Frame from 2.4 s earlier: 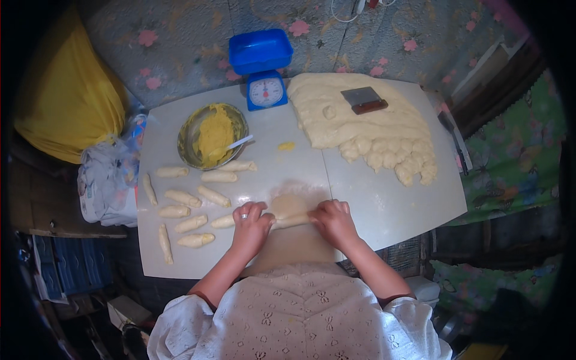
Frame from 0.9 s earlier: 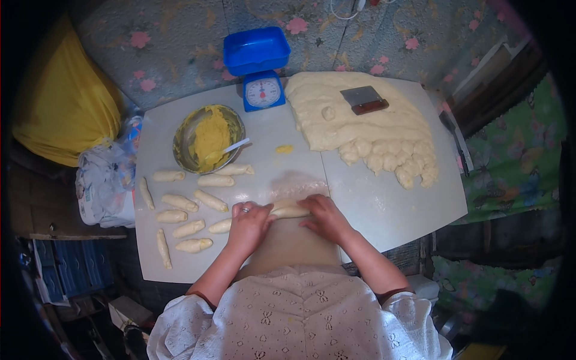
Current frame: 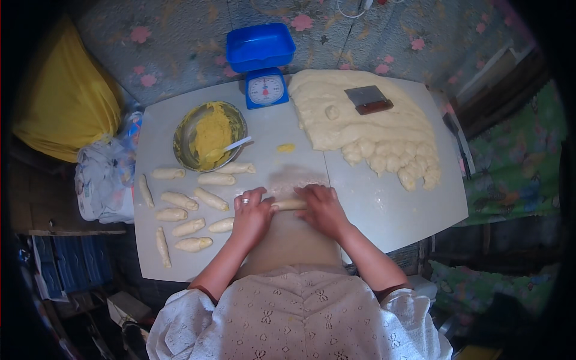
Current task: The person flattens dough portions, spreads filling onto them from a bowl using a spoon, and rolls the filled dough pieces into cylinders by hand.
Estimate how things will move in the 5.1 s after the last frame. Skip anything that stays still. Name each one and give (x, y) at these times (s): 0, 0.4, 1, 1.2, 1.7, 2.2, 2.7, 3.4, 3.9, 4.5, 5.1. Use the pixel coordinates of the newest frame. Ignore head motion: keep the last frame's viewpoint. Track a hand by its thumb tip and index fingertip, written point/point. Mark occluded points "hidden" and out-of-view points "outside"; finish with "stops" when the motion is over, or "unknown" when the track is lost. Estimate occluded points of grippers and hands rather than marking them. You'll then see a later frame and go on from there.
pale filled dough roll: (288, 204) (287, 212) (289, 203) (288, 202) (277, 194) (274, 187) (248, 243) (230, 256) (230, 253) (220, 260) (220, 260)
left hand: (277, 216)/(275, 200) (277, 226)/(277, 214) (275, 214)/(279, 198) (275, 210)/(275, 192) (253, 195)/(245, 177) (235, 226)/(228, 211) (242, 242)/(236, 222) (224, 262)/(223, 251) (231, 263)/(228, 249) (214, 261)/(209, 249) (300, 262)/(300, 248)
right hand: (300, 211)/(297, 196) (301, 224)/(295, 214) (300, 210)/(296, 196) (297, 213)/(290, 194) (291, 212)/(281, 190) (284, 184)/(279, 179) (257, 257)/(246, 238) (251, 259)/(240, 245) (253, 254)/(245, 241) (293, 222)/(295, 208) (408, 179)/(413, 176)

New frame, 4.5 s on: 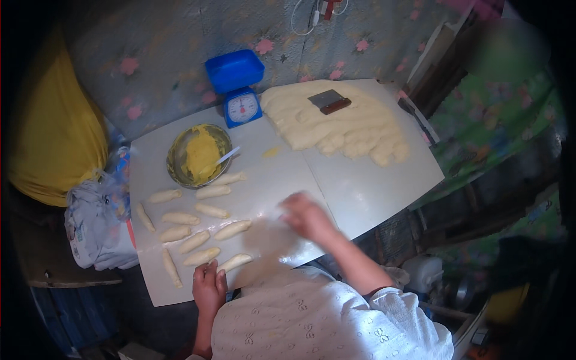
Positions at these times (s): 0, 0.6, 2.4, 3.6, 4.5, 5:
pale dough portion: hidden (389, 160) (319, 214) (287, 218) (287, 222) (287, 223)
left hand: (224, 274)/(216, 263) (306, 250)/(303, 238) (314, 215)/(312, 207) (282, 234)/(276, 215) (303, 264)/(288, 233) (309, 260)/(294, 229)
right hand: (290, 217)/(289, 204) (381, 160)/(384, 157) (326, 211)/(312, 202) (290, 223)/(280, 207) unknown

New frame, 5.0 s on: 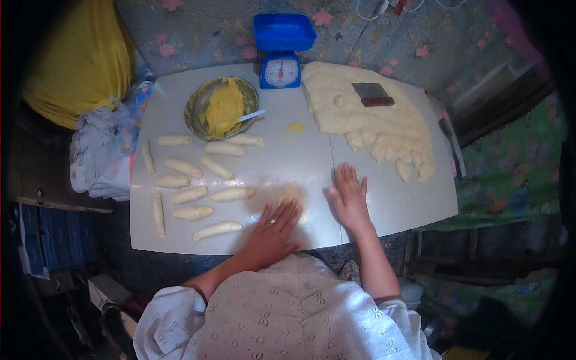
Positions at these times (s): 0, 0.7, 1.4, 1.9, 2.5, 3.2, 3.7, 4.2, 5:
left hand: (301, 248)/(296, 212) (292, 243)/(289, 227) (283, 238)/(282, 227) (306, 223)/(294, 191) (302, 207)/(287, 180) (283, 221)/(261, 191) (291, 247)/(283, 218) (289, 241)/(283, 207) (294, 254)/(285, 220)
right hand: (325, 192)/(335, 168) (298, 212)/(294, 188) (291, 219)/(290, 191) (302, 210)/(304, 181) (297, 204)/(296, 177) (266, 191)/(267, 163) (295, 237)/(295, 207) (285, 257)/(279, 230) unknown

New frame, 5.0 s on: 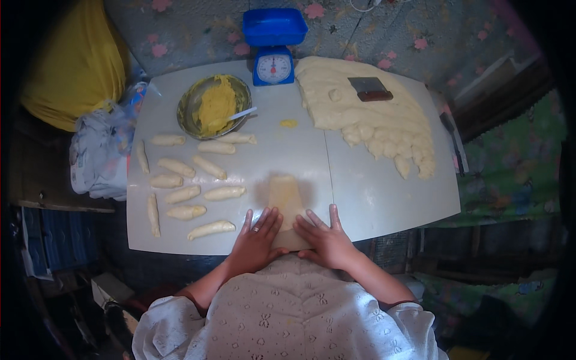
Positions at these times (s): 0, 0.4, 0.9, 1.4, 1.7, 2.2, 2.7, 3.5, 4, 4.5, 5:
white plastic spoon: (240, 114) (240, 114) (240, 114) (240, 114) (240, 114) (240, 114) (238, 115) (220, 126) (290, 189) (308, 215) (306, 219)
left hand: (288, 253)/(280, 219) (286, 256)/(283, 221) (297, 227)/(286, 192) (292, 207)/(279, 176) (286, 231)/(278, 196) (284, 244)/(275, 211) (286, 245)/(279, 213) (285, 250)/(283, 222) (264, 242)/(264, 231) stops

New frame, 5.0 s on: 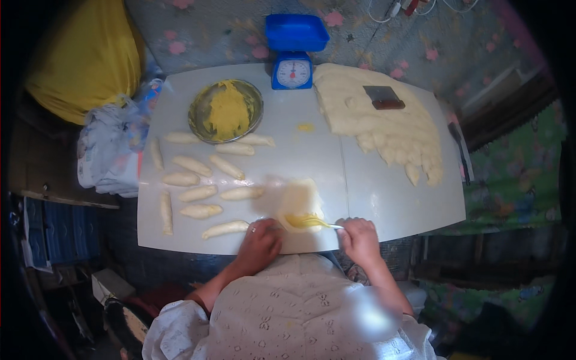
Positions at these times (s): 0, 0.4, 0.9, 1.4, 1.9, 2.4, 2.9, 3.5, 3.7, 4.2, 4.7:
pale dough portion: (301, 206) (301, 206) (298, 206) (303, 205) (302, 201) (302, 198) (302, 196) stops
white plastic spoon: (320, 222) (269, 151) (256, 115) stops
left hand: (279, 242)/(279, 233) (287, 245)/(286, 243) (286, 242)/(289, 239) (287, 229)/(286, 227) (277, 222)/(283, 215) (280, 206)/(278, 200) (280, 211)/(280, 200) (284, 209)/(288, 194) (289, 205)/(291, 186) (284, 208)/(288, 196) (284, 196)/(288, 186)
right hand: (344, 232)/(343, 226) (285, 158)/(288, 157) (317, 227)/(316, 220) (320, 225)/(320, 222) (322, 223)/(319, 216) (321, 210)/(319, 204) (319, 208)/(318, 193) (312, 205)/(310, 191) (308, 209)/(306, 193) (312, 213)/(308, 200) (313, 202)/(311, 190)

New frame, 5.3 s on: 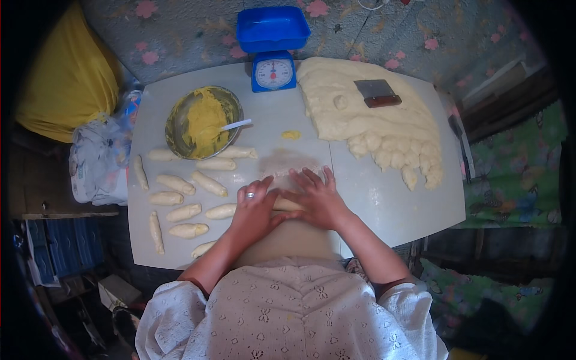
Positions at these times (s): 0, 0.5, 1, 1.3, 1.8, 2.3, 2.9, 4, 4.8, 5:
pale dough portion: (290, 203) (294, 204) (294, 198) (294, 193) (296, 191) (294, 189) (287, 182) (304, 203) (308, 201) (309, 199)
left hand: (285, 216)/(280, 190) (285, 221)/(281, 196) (280, 204)/(279, 190) (274, 201)/(277, 185) (274, 199)/(280, 183) (284, 197)/(287, 178) (285, 202)/(273, 169) (260, 236)/(254, 224) (275, 234)/(273, 218) (297, 215)/(298, 197)
right hand: (291, 212)/(285, 189) (306, 213)/(303, 184) (305, 205)/(304, 189) (305, 200)/(302, 185) (311, 200)/(309, 184) (301, 195)/(296, 176) (298, 179)/(292, 171) (285, 190)/(286, 162) (314, 169)/(324, 143) (316, 211)/(317, 189)

